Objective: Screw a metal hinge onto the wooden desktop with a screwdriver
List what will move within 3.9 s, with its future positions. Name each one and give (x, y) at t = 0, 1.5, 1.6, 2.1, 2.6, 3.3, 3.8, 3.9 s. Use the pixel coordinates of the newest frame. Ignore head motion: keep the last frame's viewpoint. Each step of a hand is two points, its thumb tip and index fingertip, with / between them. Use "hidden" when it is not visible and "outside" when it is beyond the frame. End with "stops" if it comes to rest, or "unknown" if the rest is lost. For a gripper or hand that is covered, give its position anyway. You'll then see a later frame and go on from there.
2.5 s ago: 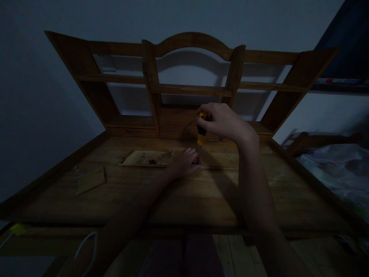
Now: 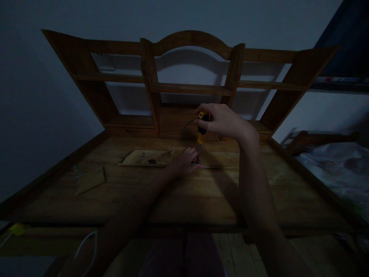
right hand: (197, 122)/(196, 119) (197, 122)/(198, 121) (195, 123)/(198, 121) (197, 122)/(199, 120) (196, 121)/(199, 120) (198, 120)/(204, 119) (198, 127)/(199, 119) (197, 125)/(200, 118)

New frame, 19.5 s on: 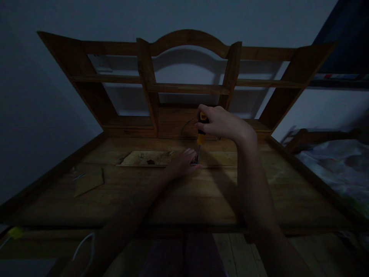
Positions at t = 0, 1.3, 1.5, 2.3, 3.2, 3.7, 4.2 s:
yellow and black screwdriver: (201, 138) (219, 123) (225, 127) (219, 140) (212, 143) stops
left hand: (201, 165)/(194, 163) (195, 154)/(196, 155) (192, 150)/(194, 153) (193, 156)/(193, 157) (194, 155)/(199, 151) (194, 154)/(199, 151) (195, 156)/(199, 154)
right hand: (197, 125)/(198, 121) (232, 121)/(237, 130) (232, 130)/(232, 133) (209, 145)/(214, 145) (203, 151)/(208, 150) stops

